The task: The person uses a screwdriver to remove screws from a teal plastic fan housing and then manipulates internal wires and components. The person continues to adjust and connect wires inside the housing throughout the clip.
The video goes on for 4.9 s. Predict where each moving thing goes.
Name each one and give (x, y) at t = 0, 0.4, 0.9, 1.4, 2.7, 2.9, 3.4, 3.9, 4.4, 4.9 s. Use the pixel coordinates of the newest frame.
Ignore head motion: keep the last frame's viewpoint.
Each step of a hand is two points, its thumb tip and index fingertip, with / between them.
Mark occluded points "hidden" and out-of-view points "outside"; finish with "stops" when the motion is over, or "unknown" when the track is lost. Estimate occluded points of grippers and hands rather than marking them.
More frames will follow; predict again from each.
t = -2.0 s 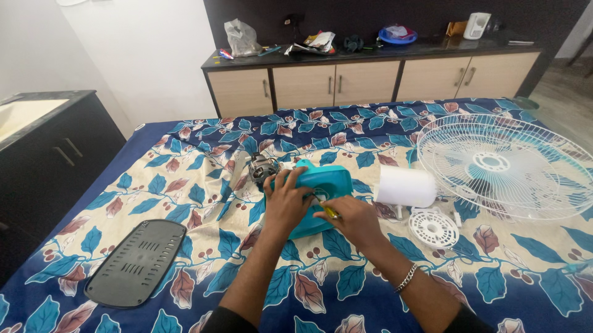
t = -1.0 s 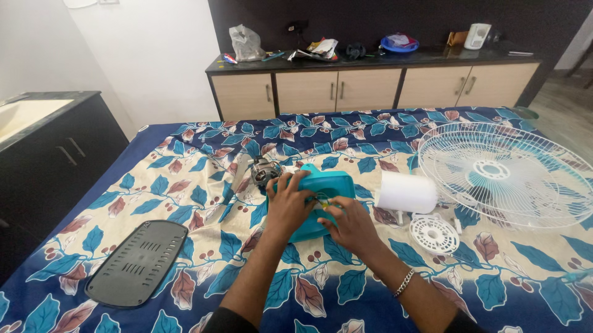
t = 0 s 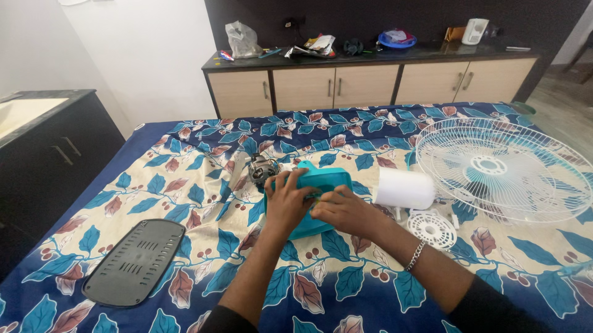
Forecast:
right hand: (321, 216)/(314, 216) (309, 228)/(313, 214) (316, 229)/(302, 226) (322, 225)/(312, 213) (319, 230)/(315, 214) (322, 222)/(314, 212) (326, 218)/(318, 208) (323, 224)/(317, 209) (320, 227)/(312, 217) (323, 222)/(316, 211)

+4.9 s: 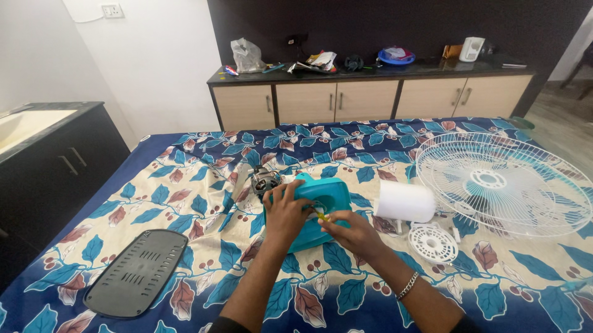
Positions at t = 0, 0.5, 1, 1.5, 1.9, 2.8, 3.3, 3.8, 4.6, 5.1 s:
yellow screwdriver: (322, 216) (322, 216) (321, 221) (318, 215) (318, 217) (321, 215) (320, 215) (349, 212) (332, 216) (328, 215)
right hand: (324, 233)/(318, 222) (323, 238)/(320, 216) (319, 241)/(315, 228) (320, 239)/(317, 221) (326, 232)/(316, 222) (321, 230)/(315, 221) (322, 233)/(318, 221) (341, 214)/(344, 206) (319, 223)/(326, 205) (317, 220)/(322, 206)

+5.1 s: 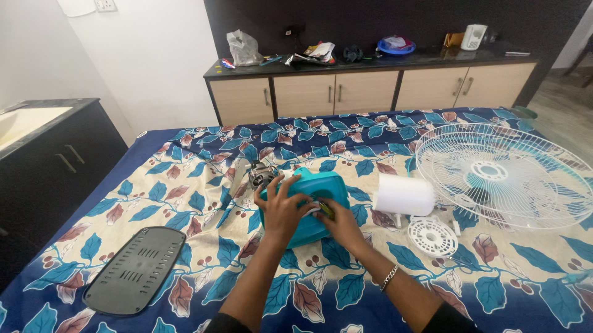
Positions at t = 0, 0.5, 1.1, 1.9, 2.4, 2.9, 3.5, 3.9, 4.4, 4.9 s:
yellow screwdriver: (325, 209) (328, 206) (264, 242) (337, 215) (340, 230) (322, 230) (325, 223) (330, 220) (332, 222) (361, 227)
black push-button switch block: hidden (290, 216) (290, 216) (290, 216) (290, 216) (278, 207) (279, 207) (280, 206) (289, 215) (326, 241)
small white capacitor: (312, 209) (323, 231) (323, 231) (323, 231) (323, 231) (311, 227) (316, 228) (320, 225) (322, 226) (355, 236)
left hand: (315, 207)/(306, 204) (235, 199)/(232, 192) (167, 254)/(169, 249) (226, 213)/(221, 203) (293, 229)/(280, 203) (290, 214)/(272, 200) (287, 209)/(273, 203) (285, 208)/(272, 198) (288, 207)/(274, 198) (322, 244)/(317, 238)
right hand: (315, 214)/(319, 200) (315, 203)/(322, 202) (255, 245)/(256, 238) (326, 220)/(326, 212) (329, 242)/(333, 226) (316, 239)/(316, 220) (320, 236)/(320, 219) (322, 235)/(325, 217) (323, 236)/(325, 220) (364, 246)/(355, 225)

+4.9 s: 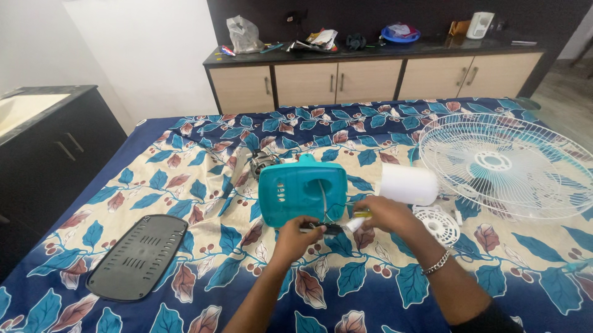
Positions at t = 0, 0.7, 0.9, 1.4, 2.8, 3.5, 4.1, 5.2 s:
teal plastic fan base: (303, 191) (303, 191) (303, 191) (303, 191) (303, 191) (303, 191) (303, 191) (286, 183)
yellow screwdriver: (361, 215) (371, 207) (364, 201) (306, 251) (318, 222) (328, 197) (361, 183) (337, 173)
left hand: (322, 230)/(318, 225) (288, 205)/(278, 202) (265, 199)/(247, 193) (267, 212)/(260, 204) (302, 220)/(304, 210) (234, 323)/(239, 323) (231, 287)/(235, 271) (257, 172)/(241, 150)
right hand: (364, 233)/(355, 212) (367, 223)/(364, 205) (351, 209)/(354, 201) (303, 257)/(301, 248) (310, 213)/(306, 221) (318, 198)/(317, 203) (343, 187)/(352, 185) (320, 180)/(332, 169)

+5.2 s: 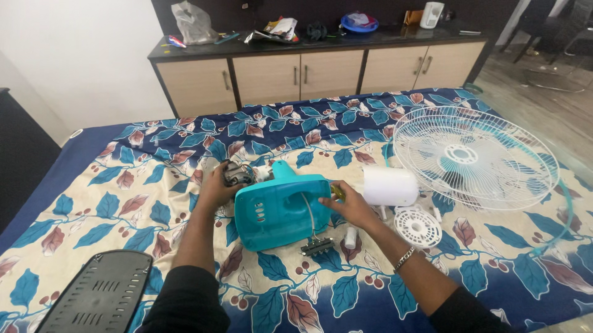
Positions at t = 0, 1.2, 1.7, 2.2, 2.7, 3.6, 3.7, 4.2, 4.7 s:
teal plastic fan base: (283, 209) (316, 209) (314, 202) (296, 199) (302, 192) (303, 203) (301, 203) (308, 212) (308, 212)
yellow screwdriver: (336, 192) hidden hidden hidden hidden (352, 212) (350, 215) (359, 220) hidden
metal fan motor: (238, 175) (208, 161) (217, 161) (248, 164) (254, 169) (259, 178) stops
black push-button switch block: (317, 247) (317, 247) (317, 247) (317, 247) (317, 247) (317, 247) (317, 247) (317, 244) (298, 235)
left hand: (244, 188)/(225, 163) (226, 176)/(188, 155) (233, 178)/(203, 148) (259, 178)/(238, 153) (264, 181)/(245, 161) (316, 257)/(298, 233) (318, 257)/(301, 235) (324, 264)/(318, 252) (296, 242)/(300, 236)
right hand: (320, 201)/(330, 186) (346, 191)/(354, 181) (346, 186)/(352, 176) (338, 183)/(338, 177) (340, 175)/(341, 171) (338, 216)/(343, 205) (337, 216)/(341, 207) (348, 224)/(354, 210) (373, 245)/(364, 233)

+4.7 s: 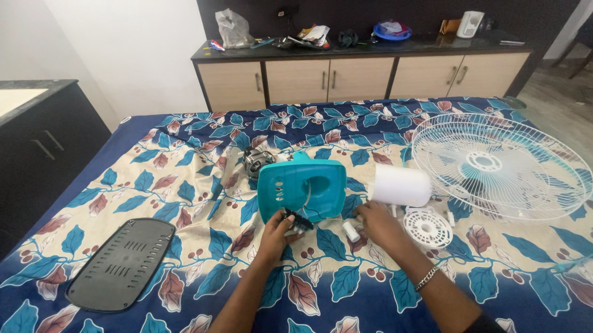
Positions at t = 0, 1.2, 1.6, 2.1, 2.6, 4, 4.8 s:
black push-button switch block: (297, 220) (305, 204) (302, 206) (290, 202) stops
left hand: (291, 217)/(295, 214) (265, 195)/(247, 186) (269, 203)/(270, 194) (285, 215)/(272, 197) stops
right hand: (364, 224)/(356, 213) (308, 212)/(309, 201) (309, 211)/(307, 203) (293, 204)/(294, 193) (287, 202)/(289, 193) (289, 220)/(292, 216) (289, 219)/(292, 217)

